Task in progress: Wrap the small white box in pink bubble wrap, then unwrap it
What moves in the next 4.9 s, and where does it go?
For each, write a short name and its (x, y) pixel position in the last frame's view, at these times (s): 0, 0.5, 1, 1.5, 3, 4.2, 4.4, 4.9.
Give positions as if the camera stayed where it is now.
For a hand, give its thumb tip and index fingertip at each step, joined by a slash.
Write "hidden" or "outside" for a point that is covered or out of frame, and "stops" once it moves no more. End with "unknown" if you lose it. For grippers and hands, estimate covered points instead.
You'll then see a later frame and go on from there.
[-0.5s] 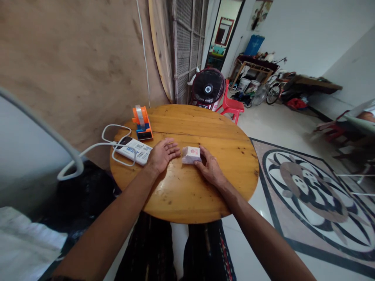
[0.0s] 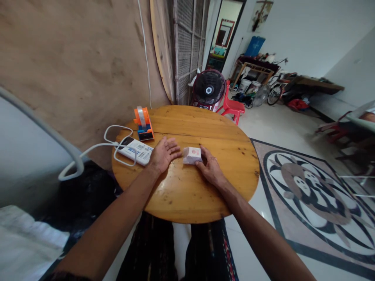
left hand: (165, 138)/(175, 140) (163, 135)/(176, 139) (162, 135)/(177, 139) (162, 135)/(178, 141) (163, 134)/(181, 142) (163, 133)/(175, 149) (164, 132)/(175, 150) (187, 152)/(184, 147)

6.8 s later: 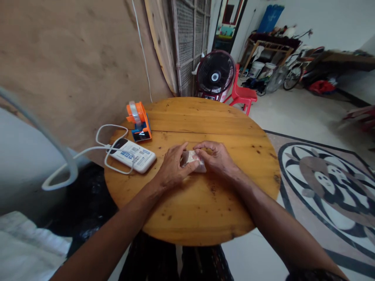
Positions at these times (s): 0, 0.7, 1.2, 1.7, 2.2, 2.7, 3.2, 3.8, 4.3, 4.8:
small white box: (196, 160) (195, 160) (196, 161) (198, 162) (198, 163) (197, 177) (196, 176) (196, 170) (196, 169) (196, 166)
pink bubble wrap sheet: (195, 162) (194, 162) (195, 162) (196, 159) (203, 157) (206, 160) (200, 158) (199, 155) (204, 152) (200, 157)
left hand: (196, 162)/(189, 144) (195, 165)/(188, 144) (195, 161)/(187, 144) (196, 167)/(190, 141) (200, 175)/(195, 143) (198, 168)/(194, 167) (194, 165)/(192, 165) (192, 169)/(199, 157) (190, 160)/(190, 161) (175, 150)/(174, 155)
right hand: (196, 151)/(194, 151) (196, 155)/(195, 152) (200, 148)/(198, 151) (206, 144)/(206, 146) (220, 135)/(218, 139) (227, 129)/(226, 133) (213, 122)/(214, 126) (208, 123)/(212, 131) (215, 139)/(218, 145) (224, 140)/(227, 147)

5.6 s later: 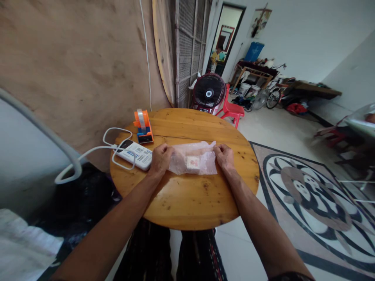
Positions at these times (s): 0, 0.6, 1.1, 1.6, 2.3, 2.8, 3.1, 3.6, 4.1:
pink bubble wrap sheet: (193, 158) (193, 155) (196, 157) (196, 157) (193, 169) (199, 170) (196, 166) (192, 166) (192, 159)
left hand: (172, 148)/(172, 154) (176, 145)/(177, 148) (176, 151)/(176, 150) (185, 156)/(188, 155) (184, 161)/(190, 157) (182, 168)/(193, 156) (182, 171)/(192, 150) (182, 171)/(187, 146) (186, 167)/(186, 146)
right hand: (216, 147)/(215, 152) (214, 144)/(211, 146) (216, 142)/(216, 151) (214, 142)/(217, 152) (215, 143)/(217, 153) (215, 143)/(217, 153) (215, 143)/(217, 153) (224, 142)/(221, 146) (180, 185)/(171, 189)

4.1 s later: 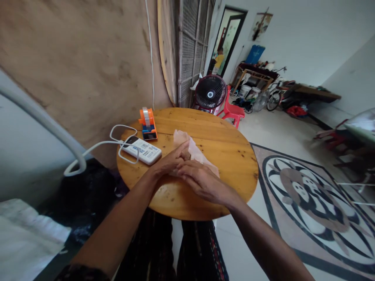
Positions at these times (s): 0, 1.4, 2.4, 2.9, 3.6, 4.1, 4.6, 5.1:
small white box: (195, 160) (195, 160) (194, 159) (197, 158) (225, 145) (223, 155) (230, 150) (230, 150)
pink bubble wrap sheet: (195, 155) (191, 166) (192, 164) (196, 167) (197, 165) (193, 168) (189, 161) (193, 168)
left hand: (188, 162)/(189, 142) (186, 162)/(193, 146) (187, 160)/(189, 139) (186, 160)/(189, 140) (187, 162)/(193, 147) (187, 161)/(192, 154) unknown
right hand: (184, 176)/(176, 179) (198, 157)/(198, 154) (194, 167)/(192, 153) (198, 163)/(197, 153) (224, 148)/(227, 141) (223, 159)/(226, 147) (191, 172)/(183, 164) (198, 156)/(200, 150)

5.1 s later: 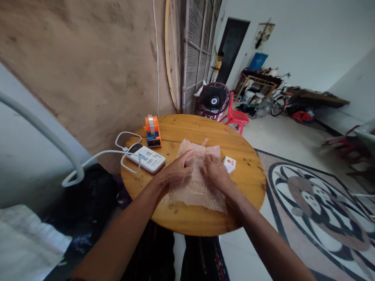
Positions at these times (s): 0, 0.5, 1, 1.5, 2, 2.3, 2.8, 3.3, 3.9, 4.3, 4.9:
pink bubble wrap sheet: (197, 177) (196, 178) (205, 171) (202, 169) (203, 172) (200, 165) (201, 171) stops
left hand: (191, 170)/(195, 150) (192, 169)/(197, 155) (199, 166)/(199, 163) (198, 168)/(196, 158) (198, 165)/(195, 158) (197, 165)/(195, 156) (196, 165)/(196, 157) (198, 165)/(196, 155) (200, 169)/(199, 157) (197, 170)/(191, 153) (199, 175)/(201, 162)
right hand: (203, 165)/(204, 158) (202, 163)/(206, 160) (206, 156)/(209, 155) (209, 155)/(211, 154) (212, 155)/(214, 151) (203, 160)/(199, 157) (204, 157)/(205, 149) (204, 157)/(204, 149) (204, 157)/(204, 150) (205, 156)/(206, 149) (207, 155)/(208, 149)

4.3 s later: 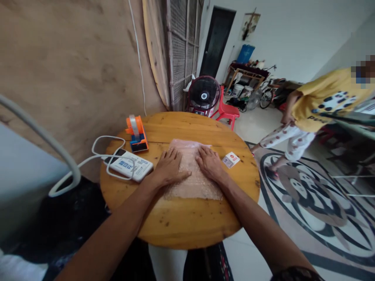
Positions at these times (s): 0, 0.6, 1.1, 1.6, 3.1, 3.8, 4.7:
small white box: (231, 160) (231, 160) (231, 160) (231, 160) (193, 163) (192, 163) (192, 166)
left hand: (189, 173)/(182, 155) (191, 179)/(193, 164) (189, 182)/(192, 163) (188, 184)/(194, 171) (186, 174)/(189, 176) (188, 170)/(192, 158) (185, 171)/(191, 162)
right hand: (197, 157)/(198, 149) (199, 156)/(199, 149) (208, 155)/(204, 152) (209, 156)/(207, 149) (194, 169)/(192, 156) (193, 170)/(191, 159) (199, 157)/(194, 152)

